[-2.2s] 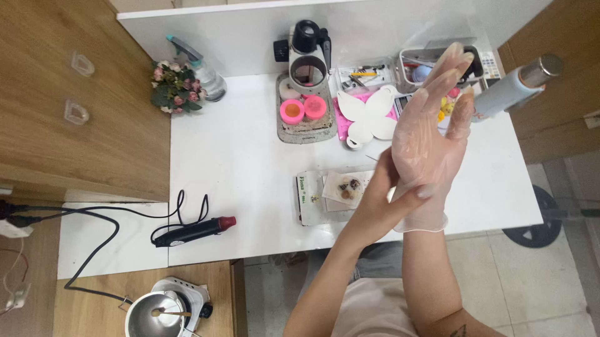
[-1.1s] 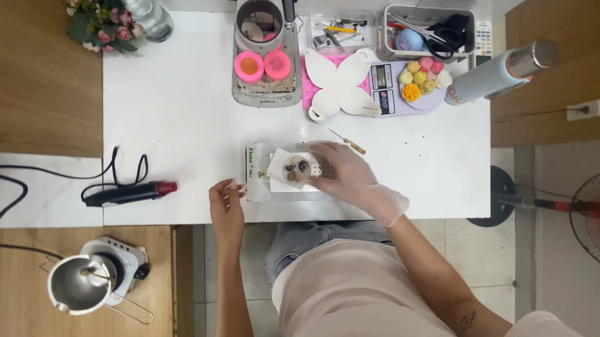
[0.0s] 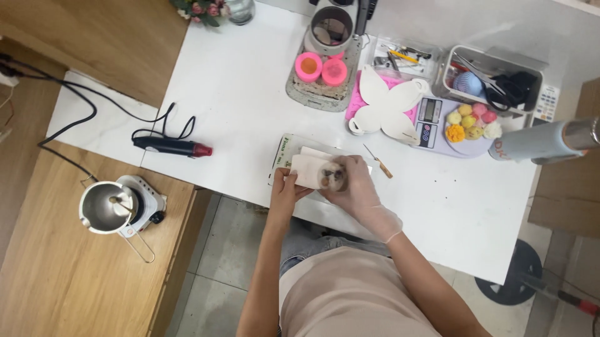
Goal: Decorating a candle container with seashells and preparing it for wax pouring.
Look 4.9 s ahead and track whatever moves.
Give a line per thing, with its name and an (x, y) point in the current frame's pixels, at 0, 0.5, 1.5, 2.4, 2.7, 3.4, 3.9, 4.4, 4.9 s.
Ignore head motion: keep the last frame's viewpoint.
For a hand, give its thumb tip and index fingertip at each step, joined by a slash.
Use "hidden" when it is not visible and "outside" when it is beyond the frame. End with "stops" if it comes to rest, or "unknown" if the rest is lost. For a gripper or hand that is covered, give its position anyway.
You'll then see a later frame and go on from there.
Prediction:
round wax disc with seashells: (332, 176) (318, 170) (344, 165) (387, 158) (383, 148) (387, 149) (402, 146) (417, 152) (409, 186)
white paper tissue: (310, 171) (308, 164) (316, 168) (339, 167) (337, 158) (355, 165) (361, 161) (363, 165) (362, 186)
left hand: (293, 172)/(297, 173) (286, 168)/(291, 167) (308, 169)/(315, 163) (336, 157)/(368, 152) (333, 136)/(373, 139) (344, 152)/(368, 148) (355, 145)/(378, 138) (353, 154)/(384, 141) (360, 173)/(382, 165)
right hand: (324, 192)/(337, 159) (318, 186)/(321, 146) (337, 191)/(343, 140) (373, 187)/(394, 134) (367, 177)/(389, 127) (374, 177)/(396, 126) (385, 176)/(408, 123) (402, 182)/(423, 126) (396, 214)/(422, 156)

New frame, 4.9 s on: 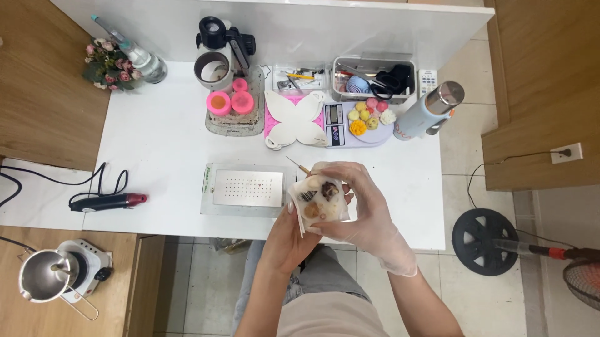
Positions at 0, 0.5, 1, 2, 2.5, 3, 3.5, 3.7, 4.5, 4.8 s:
round wax disc with seashells: (319, 201) (283, 223) (262, 213) (274, 216) (279, 216) (280, 219) (280, 215) (283, 213) (287, 212) (288, 211)
white paper tissue: (313, 205) (283, 230) (261, 220) (280, 219) (283, 218) (282, 221) (285, 217) stops
left hand: (293, 196)/(317, 183) (255, 226)/(296, 197) (234, 223)/(267, 194) (254, 207)/(290, 194) (260, 209)/(288, 197) stops
right hand: (315, 229)/(323, 172) (338, 207)/(341, 169) (284, 245)/(288, 184) (258, 252)/(257, 194) (263, 254)/(263, 194) (267, 256)/(269, 194) (266, 253)/(267, 193) (271, 251)/(273, 190) (276, 249)/(278, 191) (278, 248)/(280, 189)

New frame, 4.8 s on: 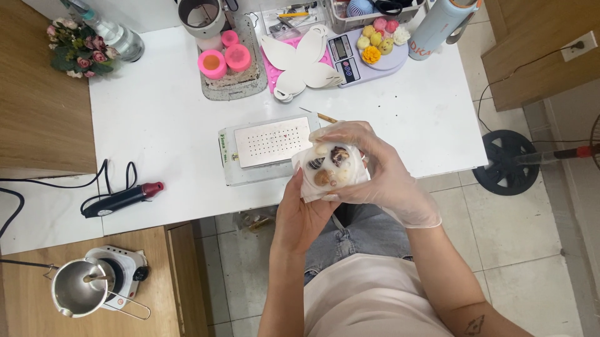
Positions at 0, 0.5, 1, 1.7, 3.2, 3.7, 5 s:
round wax disc with seashells: (330, 166) (333, 162) (336, 163) (327, 168) (271, 131) (283, 151) (279, 140)
white paper tissue: (323, 172) (330, 169) (331, 168) (324, 175) (271, 138) (281, 157) (266, 146)
awl with wooden handle: (321, 115) (321, 115) (321, 115) (321, 115) (350, 112) (422, 153) (343, 165)
left hand: (297, 170)/(322, 153) (299, 168)/(325, 148) (302, 173)/(329, 149) (297, 168)/(328, 150) (238, 130)/(274, 104) (247, 171)/(298, 111) (268, 169)/(279, 113)
right hand: (330, 205)/(324, 139) (333, 203)/(330, 129) (334, 200)/(333, 131) (332, 205)/(329, 130) (360, 128)/(356, 120) (508, 155)/(478, 146) (369, 184)/(375, 164)

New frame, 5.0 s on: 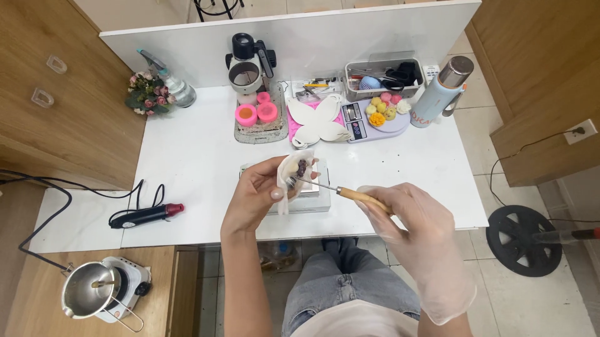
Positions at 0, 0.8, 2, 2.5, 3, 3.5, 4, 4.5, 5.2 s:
left hand: (286, 193)/(298, 156) (284, 194)/(296, 155) (295, 193)/(301, 158) (293, 195)/(301, 159) (295, 194)/(303, 158) (297, 197)/(305, 160) (295, 194)/(303, 162) stops
right hand: (364, 206)/(368, 189) (356, 206)/(366, 195) (353, 207)/(364, 199) (356, 207)/(363, 199) (354, 206)/(364, 201) (354, 207)/(362, 198) (344, 203)/(354, 195) (340, 204)/(351, 196) (336, 205)/(351, 205)

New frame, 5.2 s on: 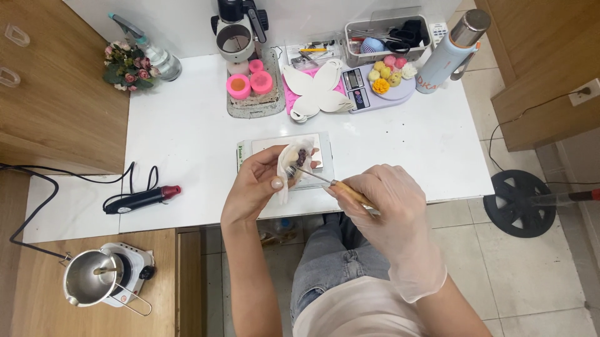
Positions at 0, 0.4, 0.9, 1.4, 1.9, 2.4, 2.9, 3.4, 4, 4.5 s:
round wax disc with seashells: (296, 162) (296, 163) (298, 165) (301, 168) (319, 197) (321, 196) (317, 197) (314, 196) (313, 160) (321, 146)
white paper tissue: (285, 167) (285, 168) (287, 170) (290, 172) (309, 198) (310, 197) (307, 197) (305, 197) (300, 157) (302, 148)
awl with wooden handle: (337, 184) (337, 185) (337, 188) (340, 191) (374, 205) (373, 203) (369, 205) (367, 204) (360, 182) (350, 172)
left hand: (284, 182)/(296, 146) (281, 183)/(302, 147) (283, 186)/(305, 150) (289, 193)/(303, 151) (313, 241)/(312, 158) (316, 238)/(316, 162) (314, 237)/(316, 163) (310, 235)/(313, 165) (299, 170)/(294, 126) (288, 161)/(299, 137)
right hand: (331, 190)/(347, 190) (330, 193)/(343, 190) (329, 194)/(344, 194) (330, 194)/(352, 197) (371, 217)/(379, 202) (368, 212)/(376, 202) (361, 213)/(370, 203) (360, 212)/(372, 201) (353, 184)/(359, 189) (350, 172)/(350, 179)

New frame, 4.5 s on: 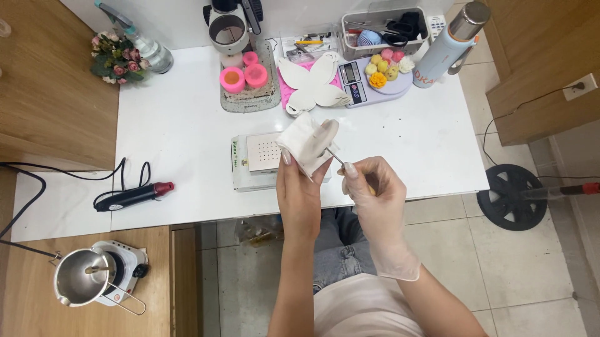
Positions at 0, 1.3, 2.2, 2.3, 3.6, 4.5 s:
round wax disc with seashells: (320, 141) (319, 142) (317, 147) (310, 147) (310, 148) (332, 172)
white paper tissue: (300, 144) (289, 154) (297, 154) (292, 154) (298, 156) (298, 178)
awl with wooden handle: (349, 168) (341, 166) (345, 172) (343, 174) (347, 180) (360, 195)
left hand: (285, 157)/(297, 132) (240, 183)/(297, 133) (307, 170)/(294, 137) (303, 167)/(294, 140) (291, 167)/(311, 123) (325, 203)/(326, 135)
right hand: (349, 168)/(348, 175) (344, 171)/(335, 169) (341, 178)/(337, 171) (339, 180)/(342, 169) (342, 188)/(362, 186) (352, 200)/(362, 197)

